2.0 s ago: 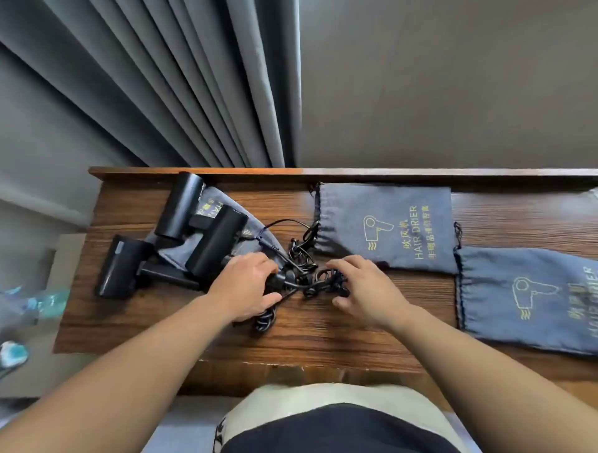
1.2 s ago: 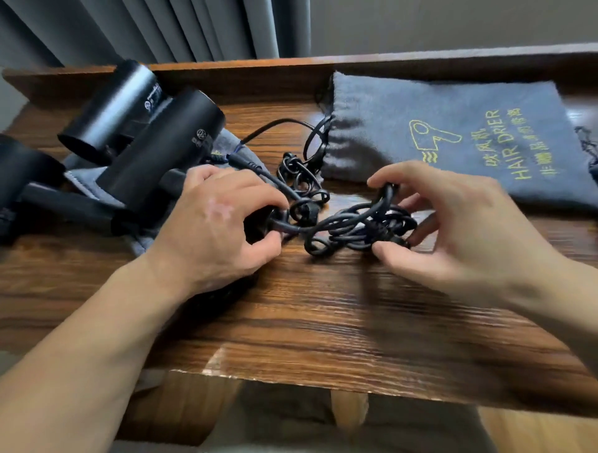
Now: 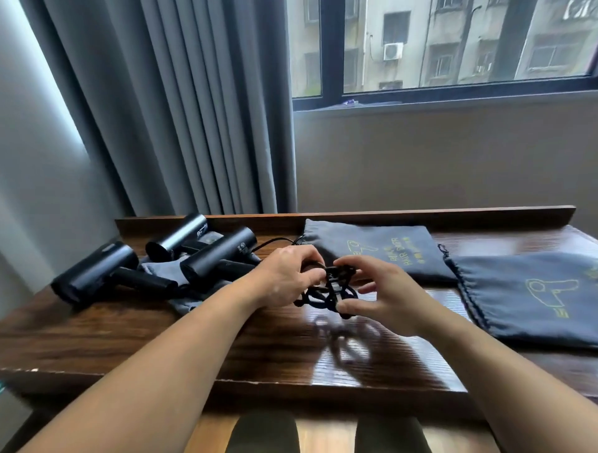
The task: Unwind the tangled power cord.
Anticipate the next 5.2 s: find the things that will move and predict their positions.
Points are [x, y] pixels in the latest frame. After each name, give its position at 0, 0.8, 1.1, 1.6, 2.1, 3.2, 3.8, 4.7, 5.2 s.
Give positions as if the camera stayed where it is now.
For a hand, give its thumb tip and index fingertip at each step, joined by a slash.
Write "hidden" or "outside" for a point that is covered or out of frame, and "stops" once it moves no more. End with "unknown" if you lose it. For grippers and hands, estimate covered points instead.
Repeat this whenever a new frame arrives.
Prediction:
black hair dryer power cord: [327, 288] [336, 261] [332, 264] [327, 277] [349, 266] [331, 257] [333, 253] [331, 259] [341, 262]
left hand: [325, 269]/[323, 267] [320, 238]/[327, 232] [303, 218]/[306, 224] [323, 241]/[324, 235] [346, 253]/[341, 240] [331, 229]/[338, 227] [336, 221]/[341, 225] [336, 233]/[345, 222] [339, 237]/[343, 234]
right hand: [337, 307]/[334, 265] [341, 246]/[352, 245] [339, 252]/[352, 245] [333, 238]/[332, 227] [392, 196]/[391, 190] [384, 230]/[377, 225] [358, 224]/[356, 227] [336, 228]/[335, 226] [343, 236]/[343, 239]

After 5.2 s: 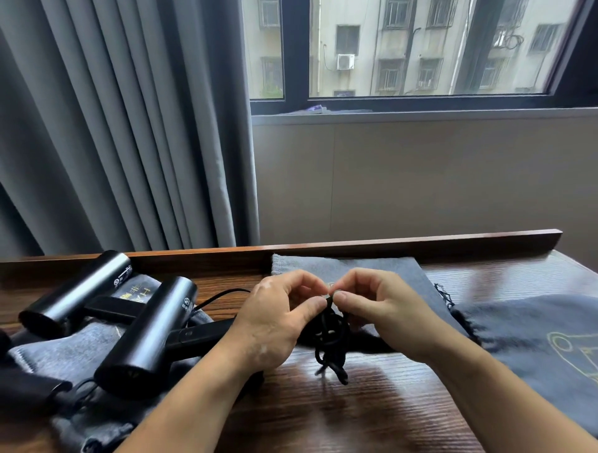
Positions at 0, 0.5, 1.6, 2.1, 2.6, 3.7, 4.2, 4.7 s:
black hair dryer power cord: [330, 336] [333, 323] [338, 321] [339, 321] [340, 311] [335, 316] [363, 301] [337, 293]
left hand: [324, 297]/[330, 292] [310, 289]/[324, 289] [329, 291]/[335, 274] [321, 297]/[339, 286] [343, 309]/[345, 295] [336, 286]/[303, 281] [373, 335]/[360, 284] [318, 266]/[323, 262]
right hand: [331, 298]/[330, 301] [363, 282]/[348, 277] [340, 303]/[341, 287] [355, 303]/[349, 289] [337, 305]/[340, 286] [351, 269]/[355, 261] [385, 247]/[369, 221] [387, 225]/[376, 228]

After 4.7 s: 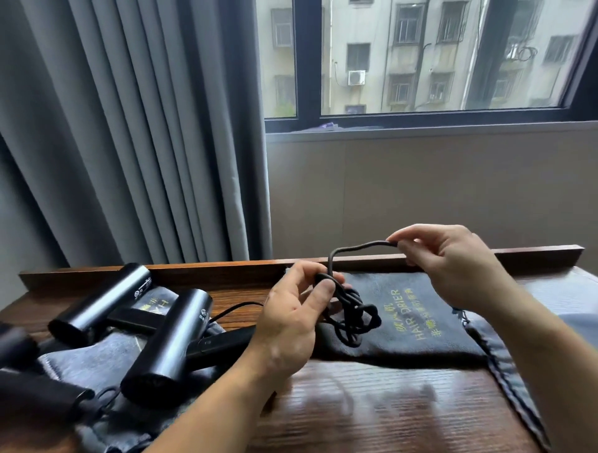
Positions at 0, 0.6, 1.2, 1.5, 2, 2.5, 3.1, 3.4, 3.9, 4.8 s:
black hair dryer power cord: [349, 308] [353, 334] [359, 339] [352, 321] [344, 309] [354, 322] [352, 324] [361, 326] [353, 325] [330, 306]
left hand: [330, 282]/[335, 278] [344, 299]/[330, 285] [356, 304]/[347, 308] [342, 284]/[338, 291] [316, 271]/[318, 281] [342, 284]/[335, 295] [337, 285]/[335, 295] [336, 278]/[335, 299] [326, 276]/[325, 293] [293, 274]/[303, 288]
right hand: [398, 241]/[387, 245] [375, 258]/[363, 269] [343, 277]/[332, 288] [364, 266]/[357, 276] [376, 325]/[367, 322] [352, 294]/[344, 297] [349, 294]/[343, 290] [353, 301]/[355, 294] [351, 295]/[353, 297] [393, 264]/[387, 269]

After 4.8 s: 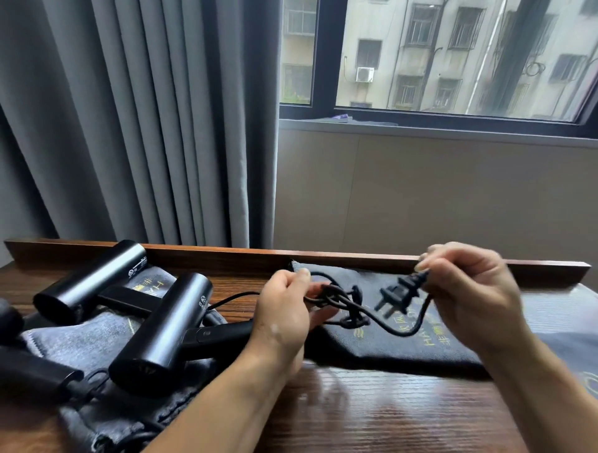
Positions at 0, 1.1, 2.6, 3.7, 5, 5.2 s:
black hair dryer power cord: [348, 305] [356, 303] [357, 321] [369, 356] [351, 345] [347, 338]
left hand: [306, 268]/[316, 283] [357, 302]/[337, 281] [342, 286]/[329, 265] [362, 306]/[374, 284] [280, 260]/[296, 236] [287, 263]/[304, 245]
right hand: [428, 267]/[414, 271] [378, 306]/[377, 302] [389, 301]/[398, 298] [380, 310]/[401, 304] [376, 403]/[404, 387] [370, 379]/[396, 369]

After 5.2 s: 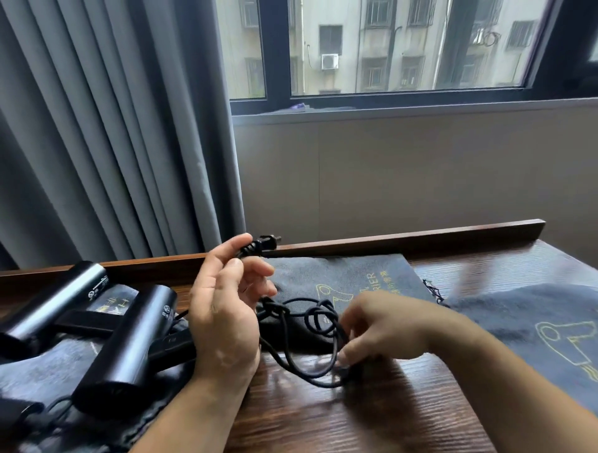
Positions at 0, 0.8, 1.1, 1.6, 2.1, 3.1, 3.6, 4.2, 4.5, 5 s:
black hair dryer power cord: [308, 327] [343, 257] [336, 273] [315, 385] outside outside [299, 450] outside outside outside
left hand: [237, 262]/[253, 241] [263, 239]/[255, 207] [258, 311]/[273, 279] outside outside outside/[331, 412] outside/[304, 393] outside outside/[319, 452] outside
right hand: [338, 362]/[363, 349] [364, 215]/[366, 217] [374, 195]/[368, 203] [341, 292]/[321, 260] [337, 432]/[300, 417] outside outside outside outside outside

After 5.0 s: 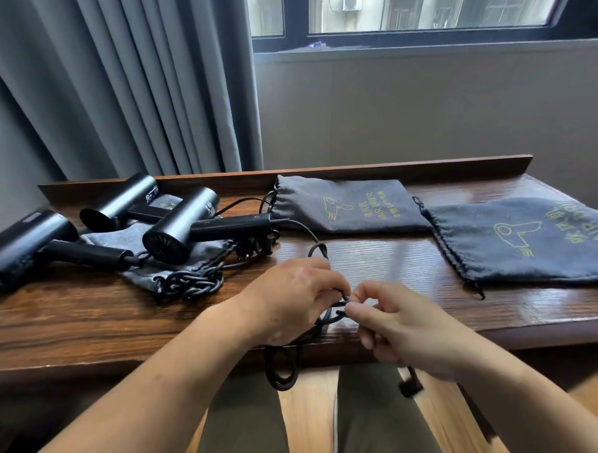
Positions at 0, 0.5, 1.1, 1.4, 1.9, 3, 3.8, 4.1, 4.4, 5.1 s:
black hair dryer power cord: [318, 322] [324, 288] [319, 294] [324, 308] [324, 308] [348, 285] [349, 275] [351, 285] [348, 285] [318, 259]
left hand: [344, 290]/[350, 291] [297, 229]/[311, 241] [326, 239]/[324, 245] [337, 267]/[348, 261] [340, 266]/[340, 267] [258, 211]/[267, 231] [316, 324]/[318, 289] [361, 326]/[330, 293] [372, 342]/[350, 296] [297, 258]/[286, 282]
right hand: [345, 304]/[355, 317] [367, 276]/[369, 277] [355, 295]/[352, 268] [346, 294]/[355, 260] [362, 315]/[340, 255] [368, 253]/[388, 248] [341, 199]/[365, 213] [341, 205]/[368, 211] [351, 195]/[368, 210] [340, 239]/[333, 251]

